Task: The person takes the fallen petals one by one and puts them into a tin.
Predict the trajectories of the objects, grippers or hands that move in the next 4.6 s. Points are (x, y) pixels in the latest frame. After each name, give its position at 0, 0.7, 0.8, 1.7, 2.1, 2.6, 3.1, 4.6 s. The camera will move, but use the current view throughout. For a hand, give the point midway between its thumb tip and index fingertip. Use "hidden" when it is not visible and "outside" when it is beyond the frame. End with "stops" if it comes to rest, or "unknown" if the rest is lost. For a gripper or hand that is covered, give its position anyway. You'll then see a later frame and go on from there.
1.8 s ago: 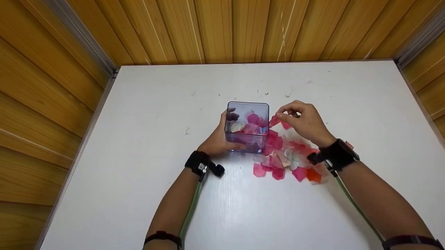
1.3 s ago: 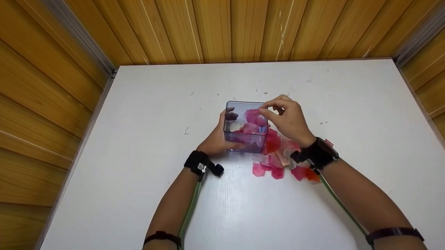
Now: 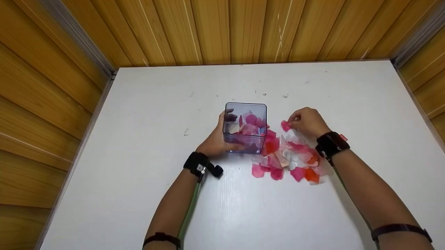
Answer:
bright pink petal: (285, 126) (257, 112) (252, 117) hidden hidden hidden hidden hidden
rose pink petal: (251, 119) (251, 119) (251, 119) (251, 119) (257, 118) (273, 116) (270, 122) hidden
right hand: (293, 125) (267, 113) (262, 117) (272, 118) (273, 123) (282, 120) (278, 123) (275, 125)

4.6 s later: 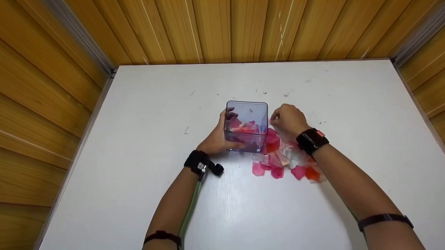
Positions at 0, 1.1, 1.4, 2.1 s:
right hand: (276, 123) (264, 115) (277, 111) (279, 133)

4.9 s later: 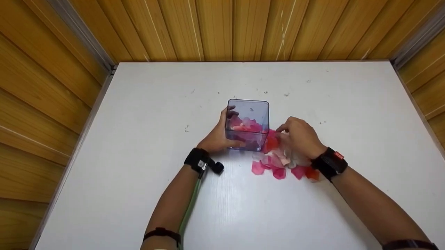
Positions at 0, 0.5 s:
pink petal: (275, 133) (281, 114)
right hand: (281, 137) (284, 116)

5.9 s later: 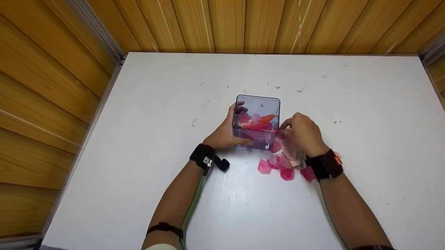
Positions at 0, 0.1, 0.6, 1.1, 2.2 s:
pink petal: hidden (283, 131) (282, 122) (277, 113) (284, 116)

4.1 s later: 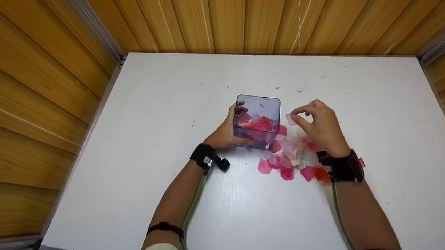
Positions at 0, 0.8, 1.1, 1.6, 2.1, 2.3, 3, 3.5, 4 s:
pinkish white petal: (291, 119) (255, 121) hidden hidden hidden hidden hidden hidden hidden
reddish pink petal: hidden hidden hidden (305, 142) (301, 120) (294, 107) (260, 126) stops
right hand: (295, 119) (263, 117) (289, 113) (309, 146) (309, 125) (302, 114) (288, 115) (319, 138) (324, 148)

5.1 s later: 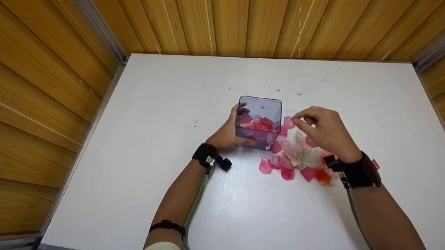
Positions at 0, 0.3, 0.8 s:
soft pink petal: hidden (266, 112) (255, 119)

